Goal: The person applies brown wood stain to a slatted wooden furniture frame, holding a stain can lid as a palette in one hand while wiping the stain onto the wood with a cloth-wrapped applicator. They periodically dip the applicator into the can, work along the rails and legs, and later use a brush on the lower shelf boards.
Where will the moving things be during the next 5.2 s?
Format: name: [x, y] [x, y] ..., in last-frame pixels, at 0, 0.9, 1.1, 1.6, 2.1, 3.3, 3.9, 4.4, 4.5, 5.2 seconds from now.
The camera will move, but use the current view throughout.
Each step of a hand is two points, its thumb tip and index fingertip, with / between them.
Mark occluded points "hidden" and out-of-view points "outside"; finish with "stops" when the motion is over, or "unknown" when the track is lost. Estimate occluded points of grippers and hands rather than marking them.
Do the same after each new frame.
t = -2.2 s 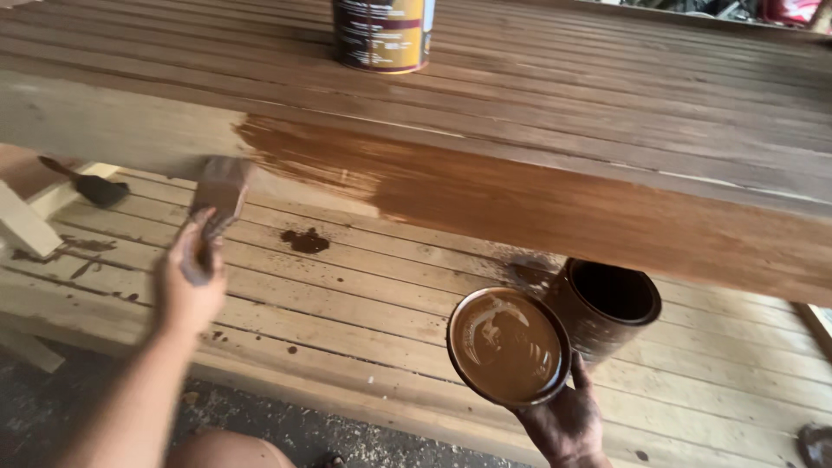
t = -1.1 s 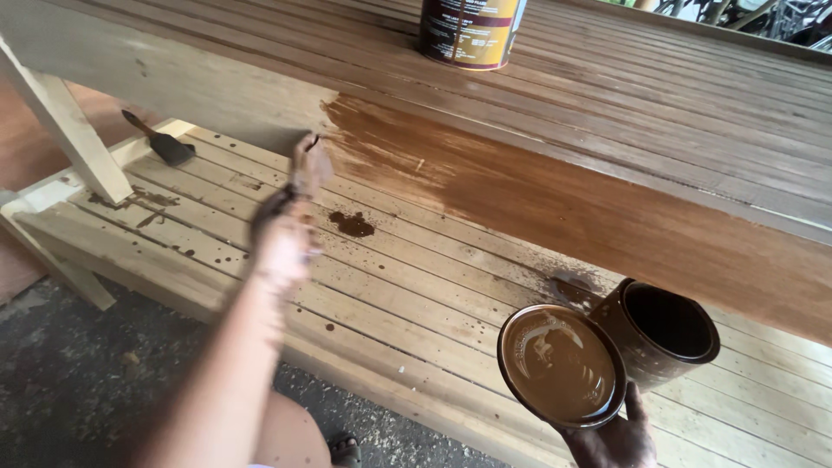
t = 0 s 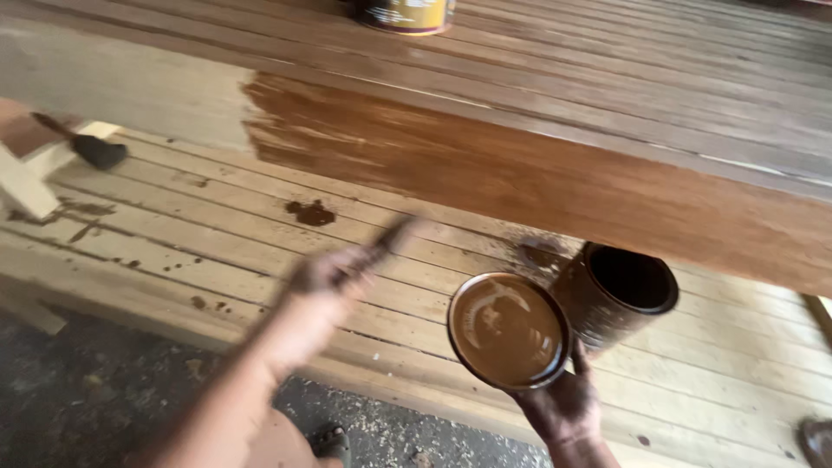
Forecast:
cloth-wrapped brush applicator: [383, 246] [505, 358] [430, 293] [296, 183] [330, 185] [286, 134] [283, 140] [353, 159] [316, 131] [492, 187]
round stain-covered can lid: [508, 330] [506, 335] [513, 332] [519, 333] [514, 315] [510, 302] [511, 298] [524, 304] [523, 306] [529, 308]
left hand: [373, 276]/[380, 261] [478, 375]/[499, 356] [408, 330]/[420, 297] [308, 205]/[306, 191] [350, 215]/[330, 187] [318, 172]/[292, 138] [313, 162]/[291, 145] [371, 191]/[355, 168] [358, 182]/[339, 152] [476, 239]/[470, 188]
right hand: [572, 341]/[538, 318] [568, 355]/[529, 334] [573, 341]/[542, 312] [585, 338]/[547, 319] [593, 300]/[558, 280] [575, 314]/[539, 284] [574, 307]/[542, 279] [587, 316]/[554, 286] [585, 319]/[552, 288] [586, 320]/[547, 291]

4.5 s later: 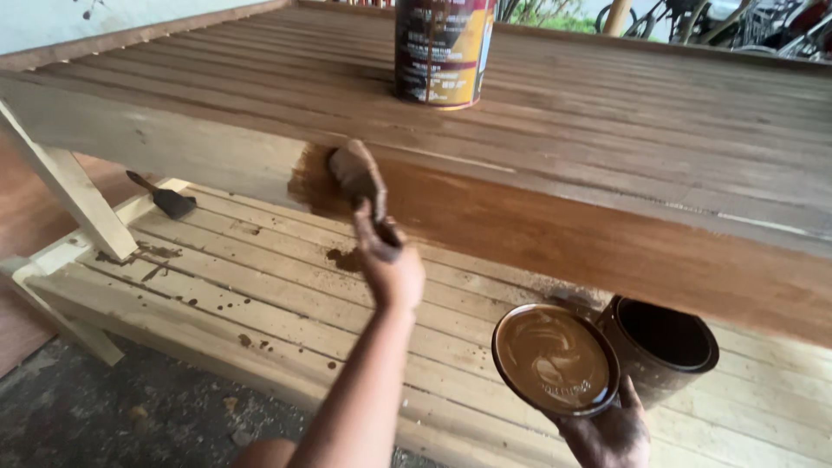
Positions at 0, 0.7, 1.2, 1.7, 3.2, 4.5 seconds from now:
cloth-wrapped brush applicator: [364, 191] [522, 243] [294, 214] [336, 223] [373, 274] [272, 212]
round stain-covered can lid: [555, 360] [562, 363] [557, 368] [576, 372] [586, 372] [581, 387]
left hand: [398, 236]/[382, 209] [507, 291]/[501, 243] [306, 215]/[304, 207] [357, 260]/[352, 249] [383, 306]/[380, 285] [269, 230]/[278, 234]
right hand: [621, 377]/[585, 343] [622, 378]/[580, 346] [624, 382]/[582, 351] [645, 385]/[599, 356] [659, 393]/[610, 356] [652, 416]/[606, 381]

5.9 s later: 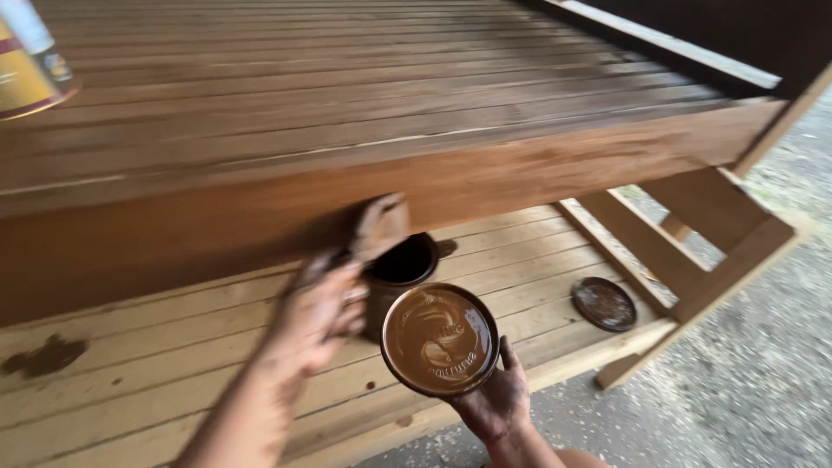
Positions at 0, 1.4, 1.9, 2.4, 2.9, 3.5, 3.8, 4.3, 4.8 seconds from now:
cloth-wrapped brush applicator: [372, 237] [232, 394] [223, 352] outside outside outside outside outside outside
round stain-covered can lid: [439, 339] [324, 346] [286, 347] [179, 367] [173, 359] [224, 353] [219, 351] [212, 359] [218, 357]
left hand: [354, 269]/[352, 263] [193, 435]/[222, 400] [197, 411]/[205, 355] outside outside outside outside outside outside
right hand: [501, 342]/[457, 324] [384, 323]/[341, 321] [345, 321]/[304, 319] [249, 326]/[205, 333] [234, 321]/[197, 323] [281, 317]/[247, 315] [271, 313]/[238, 325] [264, 321]/[233, 320] [269, 322]/[237, 326]

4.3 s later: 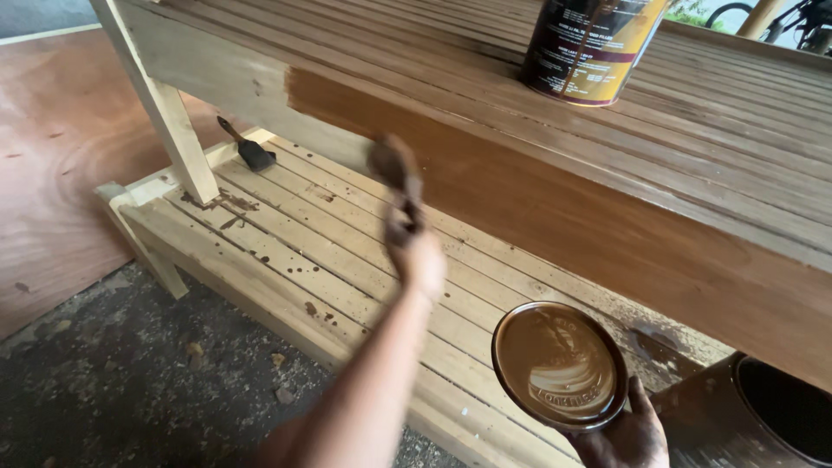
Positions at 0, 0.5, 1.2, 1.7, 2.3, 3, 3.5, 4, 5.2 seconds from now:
cloth-wrapped brush applicator: [400, 182] [420, 207] [420, 219] [270, 163] [404, 199] [390, 176] [420, 201] [328, 151] [489, 262]
round stain-covered can lid: [559, 367] [559, 368] [555, 369] [560, 364] [551, 370] [558, 376] [546, 374] [566, 381] [626, 412]
left hand: [415, 193]/[403, 177] [429, 216]/[417, 198] [426, 228]/[418, 210] [290, 165]/[276, 171] [412, 241]/[402, 219] [405, 219]/[396, 196] [409, 218]/[409, 207] [341, 162]/[340, 163] [474, 299]/[480, 260]
right hand: [636, 381]/[597, 351] [634, 383]/[590, 356] [631, 382]/[589, 357] [631, 370]/[581, 349] [626, 378]/[584, 356] [633, 388]/[586, 367] [620, 388]/[580, 363] [642, 401]/[604, 367] [716, 446]/[664, 397]

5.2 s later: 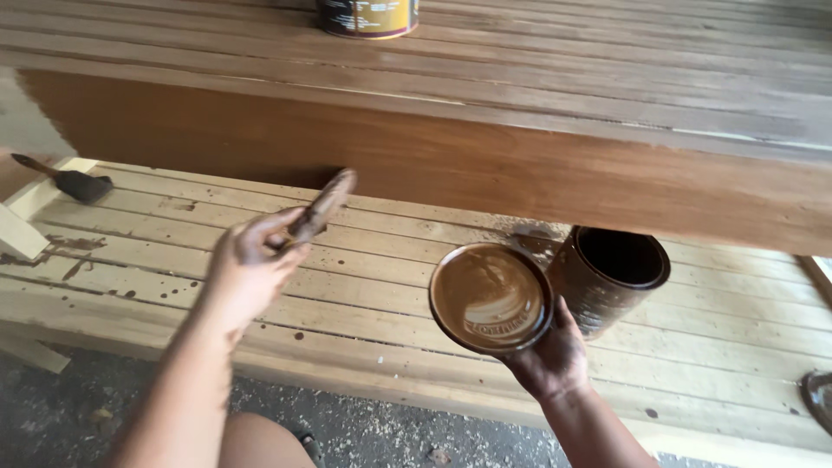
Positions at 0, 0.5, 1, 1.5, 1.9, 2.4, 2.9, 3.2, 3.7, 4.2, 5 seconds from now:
cloth-wrapped brush applicator: [320, 211] [422, 312] [303, 305] [40, 256] outside outside outside outside outside outside outside
round stain-covered can lid: [490, 299] [477, 308] [370, 306] [167, 244] outside outside outside outside outside outside outside
left hand: [315, 249]/[314, 212] [375, 345]/[401, 291] [189, 353]/[239, 314] outside outside outside outside outside outside outside outside
right hand: [556, 297]/[514, 275] [544, 299]/[494, 288] [428, 272]/[392, 278] [237, 188]/[192, 209] [89, 52]/[34, 79] [79, 24]/[25, 52] [81, 27]/[21, 50] [12, 10]/outside [5, 70]/[13, 83] [16, 99]/[23, 115] [24, 122]/[24, 135]

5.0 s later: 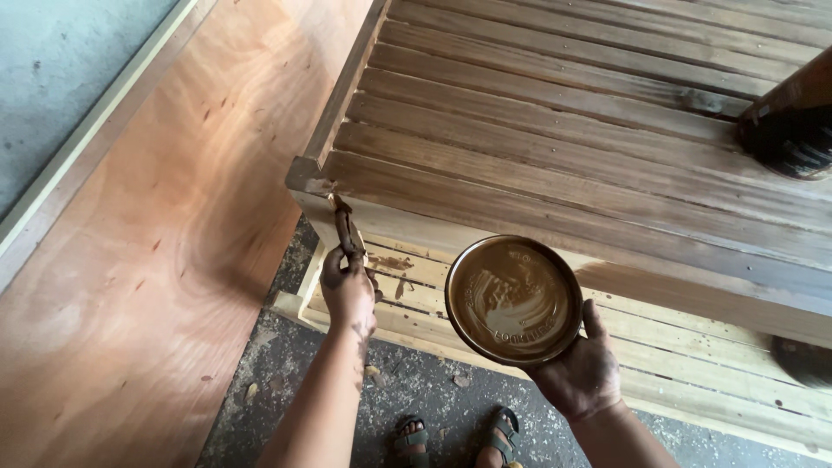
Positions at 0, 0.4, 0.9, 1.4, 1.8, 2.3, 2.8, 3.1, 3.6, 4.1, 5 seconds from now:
cloth-wrapped brush applicator: [347, 234] [360, 260] [337, 224] [376, 220] [498, 262] [556, 274] [373, 226] [319, 226] [568, 298] [439, 268] [595, 396]
round stain-covered can lid: [514, 300] [507, 310] [505, 312] [544, 324] [625, 339] [649, 351] [593, 340] [604, 350] [684, 383] [628, 373] [567, 347]
left hand: [357, 254]/[359, 245] [364, 273]/[369, 269] [349, 246]/[350, 243] [401, 251]/[393, 232] [515, 293]/[509, 279] [535, 300]/[536, 280] [363, 253]/[365, 233] [325, 246]/[328, 237] [577, 317]/[576, 295] [447, 266]/[449, 258] [530, 443]/[571, 390]
right hand: [590, 303]/[538, 282] [582, 312]/[532, 290] [581, 317]/[527, 295] [623, 336]/[567, 310] [714, 354]/[653, 321] [740, 378]/[679, 339] [672, 368]/[624, 325] [692, 374]/[635, 335] [786, 417]/[716, 371] [721, 406]/[657, 369] [658, 376]/[589, 340]

